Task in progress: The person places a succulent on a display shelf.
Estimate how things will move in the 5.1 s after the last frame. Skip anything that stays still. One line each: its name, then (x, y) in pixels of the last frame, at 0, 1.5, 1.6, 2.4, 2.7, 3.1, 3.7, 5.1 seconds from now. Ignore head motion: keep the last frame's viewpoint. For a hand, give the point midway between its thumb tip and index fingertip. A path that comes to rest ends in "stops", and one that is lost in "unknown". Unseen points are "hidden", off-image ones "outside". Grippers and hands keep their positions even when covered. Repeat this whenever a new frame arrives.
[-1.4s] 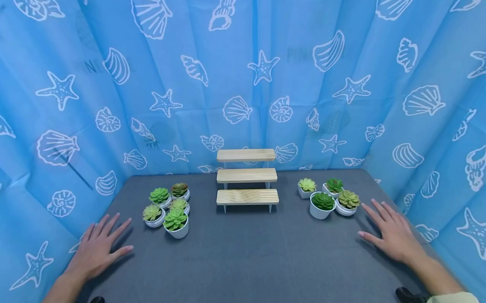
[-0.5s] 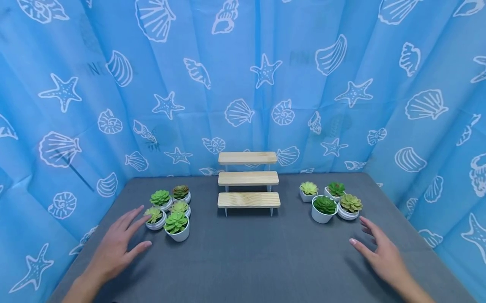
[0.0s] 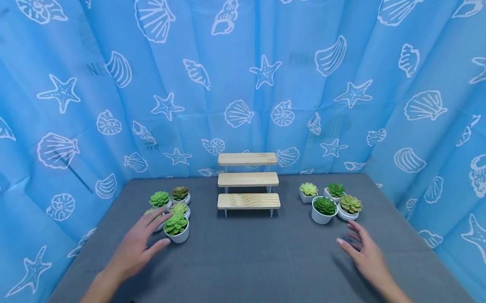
dark green succulent in tall round white pot: (323, 210) (323, 210) (323, 209) (322, 208) (319, 206) (314, 198) (302, 179) (276, 147)
left hand: (175, 226) (220, 201) (220, 201) (222, 200) stops
right hand: (347, 229) (333, 206) (332, 206) (330, 205) (327, 203) (322, 195) (309, 176) (285, 142)

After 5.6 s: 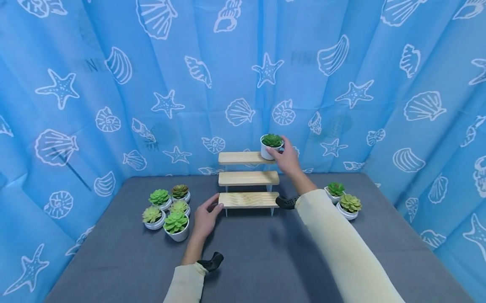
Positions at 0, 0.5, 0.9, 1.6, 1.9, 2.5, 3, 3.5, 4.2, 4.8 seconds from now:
right hand: (279, 141) (277, 141) (279, 141) (293, 157) (299, 173) (312, 201) (327, 213) (344, 213) (359, 204) (358, 202)

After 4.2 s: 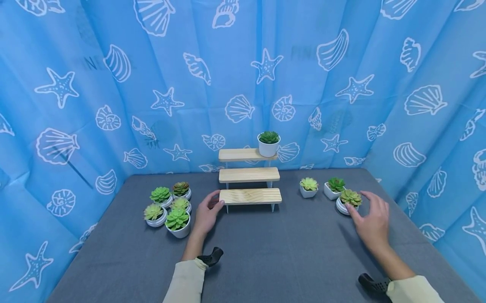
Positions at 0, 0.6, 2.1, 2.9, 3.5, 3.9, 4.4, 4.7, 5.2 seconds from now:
olive succulent in low ribbed round white pot: (349, 201) (349, 201) (348, 202) (334, 204) (313, 197) (297, 187) (285, 174) (283, 171) (277, 166)
right hand: (359, 199) (358, 198) (357, 205) (341, 205) (318, 198) (303, 188) (292, 174) (289, 170) (283, 166)

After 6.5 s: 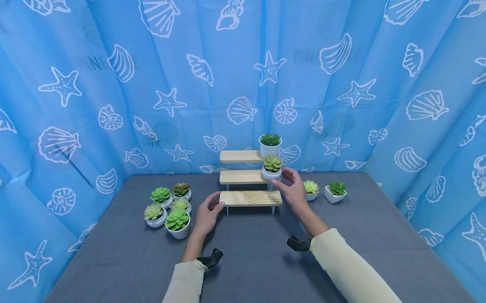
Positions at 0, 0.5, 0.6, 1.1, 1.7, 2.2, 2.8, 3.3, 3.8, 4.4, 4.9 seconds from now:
pale green succulent in square white pot: (311, 190) (311, 190) (311, 190) (311, 190) (311, 190) (308, 190) (308, 189) (307, 190) (304, 193) (300, 197) (297, 196)
right hand: (283, 174) (292, 186) (294, 188) (309, 194) (320, 193) (320, 192) (316, 191) (315, 192) (313, 194) (310, 198) (306, 197)

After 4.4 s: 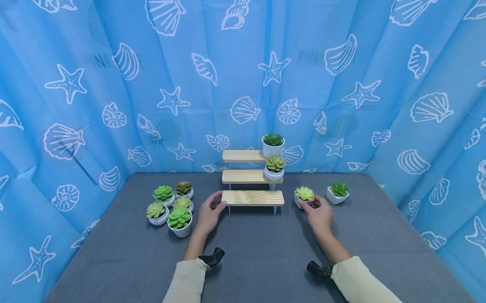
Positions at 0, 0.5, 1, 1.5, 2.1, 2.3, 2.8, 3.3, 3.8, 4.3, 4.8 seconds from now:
pale green succulent in square white pot: (304, 197) (300, 195) (294, 194) (283, 194) (277, 194) (272, 193) (264, 192) (261, 191) (257, 191) stops
right hand: (312, 199) (309, 197) (301, 195) (291, 195) (286, 195) (282, 195) (275, 195) (270, 194) (267, 193) stops

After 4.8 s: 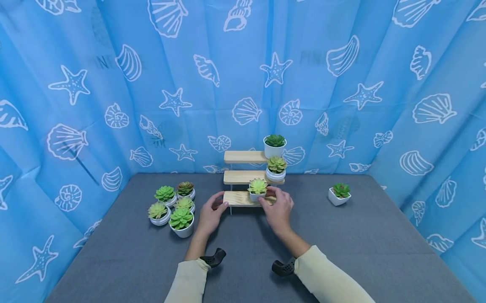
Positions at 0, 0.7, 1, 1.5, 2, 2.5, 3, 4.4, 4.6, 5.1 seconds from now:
dark green succulent in square white pot: (339, 194) (339, 194) (339, 194) (339, 194) (339, 194) (339, 194) (339, 194) (336, 197) (335, 198) (327, 198)
right hand: (268, 194) (281, 195) (290, 196) (306, 202) (330, 206) (350, 201) (351, 199) (347, 199) (346, 201) (339, 201)

